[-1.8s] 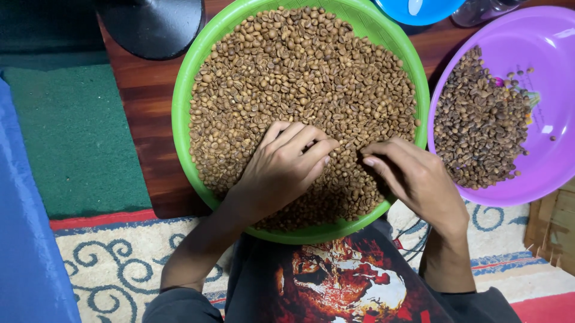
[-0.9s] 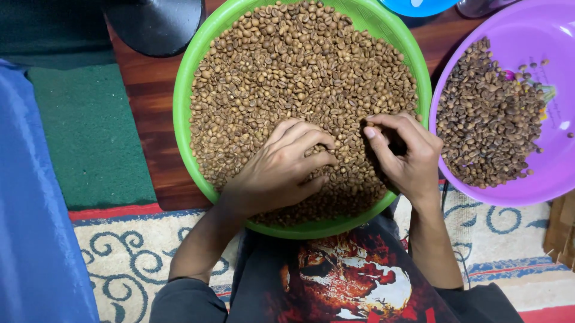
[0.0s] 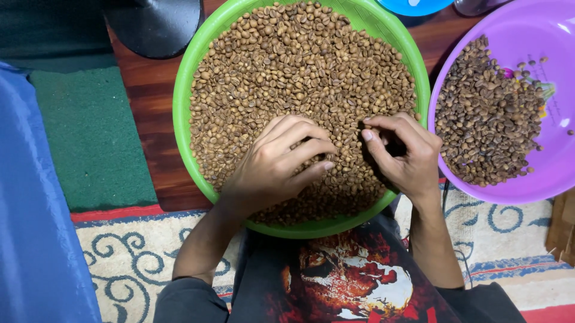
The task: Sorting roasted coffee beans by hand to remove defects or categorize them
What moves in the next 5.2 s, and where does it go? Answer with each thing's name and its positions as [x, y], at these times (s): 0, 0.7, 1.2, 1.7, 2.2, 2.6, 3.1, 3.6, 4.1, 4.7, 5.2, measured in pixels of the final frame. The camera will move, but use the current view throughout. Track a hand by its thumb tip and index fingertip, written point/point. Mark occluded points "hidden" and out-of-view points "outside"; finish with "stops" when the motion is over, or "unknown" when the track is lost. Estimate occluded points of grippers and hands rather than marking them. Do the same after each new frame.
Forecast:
small bunch of coffee beans: [367, 127] [361, 132] [356, 142] [351, 152] [347, 162] [403, 154] hidden hidden hidden hidden hidden
left hand: [334, 163]/[334, 150] [294, 138]/[286, 153] [296, 134]/[286, 135] [295, 135]/[302, 126] [315, 145]/[310, 139] [365, 163]/[360, 160] [490, 161]/[495, 157] [408, 142]/[407, 114] [344, 154]/[344, 137] [329, 135]/[331, 134] [328, 133]/[330, 133]
right hand: [366, 129]/[367, 121] [360, 134]/[358, 127] [325, 160]/[322, 152] [330, 161]/[330, 158] [349, 170]/[351, 162] [403, 161]/[404, 153] [494, 165]/[509, 150] [431, 170]/[432, 157] [387, 155]/[375, 145] [371, 121]/[366, 116] [369, 127]/[367, 121]

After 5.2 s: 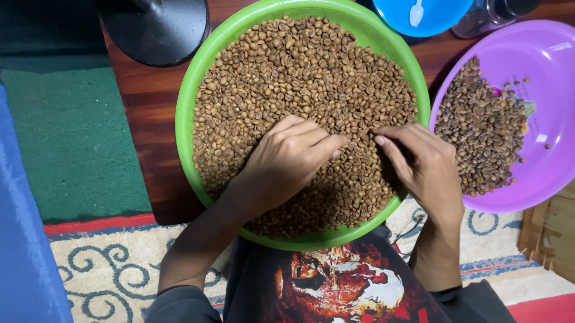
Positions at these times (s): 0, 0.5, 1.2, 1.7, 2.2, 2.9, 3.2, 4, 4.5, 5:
left hand: [340, 147]/[343, 148] [343, 151]/[340, 139] [338, 149]/[336, 141] [351, 153]/[366, 150] [366, 158]/[366, 150] [461, 173]/[467, 173] [452, 170]/[467, 147] [354, 172]/[353, 151] [327, 136]/[325, 114] [315, 133]/[313, 110]
right hand: [376, 141]/[373, 135] [366, 147]/[367, 141] [371, 130]/[380, 126] [385, 124]/[390, 121] [380, 138]/[386, 132] [477, 169]/[490, 156] [478, 177]/[490, 164] [397, 159]/[394, 143] [351, 134]/[357, 101] [302, 185]/[311, 142]

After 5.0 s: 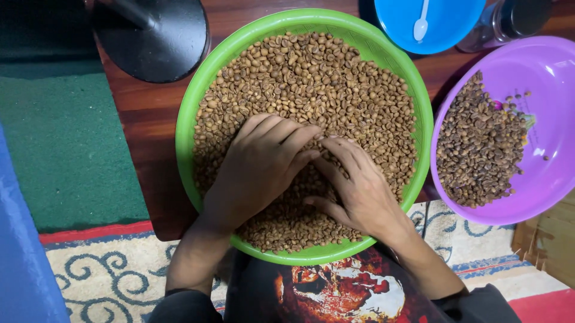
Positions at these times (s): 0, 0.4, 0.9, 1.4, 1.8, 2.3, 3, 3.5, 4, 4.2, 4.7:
left hand: [321, 154]/[318, 130] [320, 157]/[316, 129] [320, 153]/[317, 128] [319, 153]/[314, 127] [319, 153]/[313, 126] [318, 152]/[312, 126] [316, 152]/[313, 127] [320, 152]/[326, 138] [328, 158]/[334, 152] [325, 161]/[333, 152] [335, 160]/[334, 158]
right hand: [307, 201]/[316, 159] [316, 186]/[316, 156] [333, 174]/[331, 163] [360, 136]/[353, 126] [355, 133]/[345, 125] [337, 153]/[333, 139] [338, 152]/[336, 142] [338, 148]/[339, 138] stops

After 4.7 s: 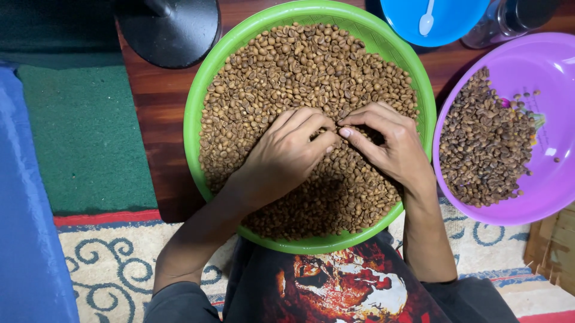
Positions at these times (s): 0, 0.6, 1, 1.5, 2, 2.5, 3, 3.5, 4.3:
small bunch of coffee beans: hidden hidden hidden hidden hidden [328, 154] [358, 162] [438, 163] [504, 179]
left hand: [335, 144]/[335, 143] [323, 130]/[310, 141] [323, 138]/[320, 138] [318, 134]/[316, 135] [319, 134]/[312, 138] [317, 135]/[320, 137] [323, 128]/[327, 124] [391, 162]/[386, 170] [435, 182]/[431, 159]
right hand: [341, 133]/[343, 126] [341, 133]/[343, 125] [340, 139]/[346, 128] [327, 160]/[339, 149] [319, 161]/[336, 159] [328, 163]/[331, 151] [357, 168]/[358, 160] [438, 167]/[442, 165] [487, 178]/[518, 169]

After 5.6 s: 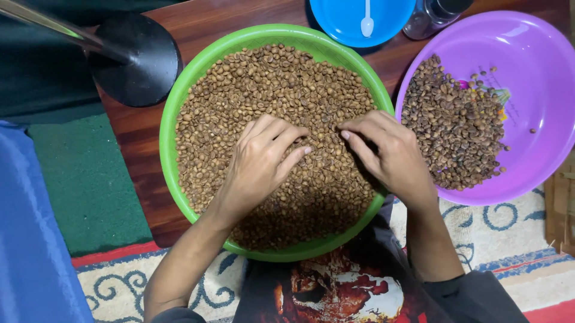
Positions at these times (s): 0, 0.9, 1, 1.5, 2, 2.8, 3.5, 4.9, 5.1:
left hand: [310, 148]/[310, 136] [295, 135]/[289, 122] [295, 136]/[289, 121] [297, 136]/[290, 122] [296, 139]/[292, 125] [298, 143]/[294, 128] [308, 145]/[305, 136] [292, 119]/[303, 112] [281, 119]/[302, 114]
right hand: [344, 135]/[338, 129] [321, 125]/[320, 119] [321, 126]/[321, 120] [319, 126]/[317, 119] [332, 128]/[333, 121] [329, 123]/[326, 120] [325, 123]/[322, 121] [358, 96]/[343, 82] [361, 101]/[343, 96]

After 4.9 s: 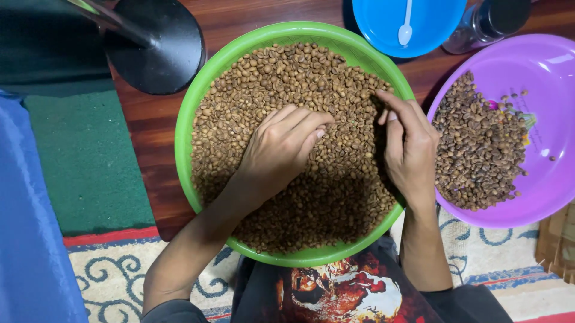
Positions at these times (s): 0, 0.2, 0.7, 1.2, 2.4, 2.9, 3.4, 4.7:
left hand: [324, 128]/[335, 120] [311, 125]/[333, 122] [326, 130]/[327, 136] [332, 135]/[328, 137] [331, 136]/[328, 137] [329, 138]/[328, 140] [331, 141]/[329, 140] [452, 173]/[480, 158]
right hand: [394, 109]/[379, 93] [395, 114]/[375, 106] [362, 134]/[361, 121] [360, 135]/[358, 123] [376, 130]/[377, 122] [381, 131]/[379, 125] [389, 117]/[372, 111] [488, 181]/[484, 163]

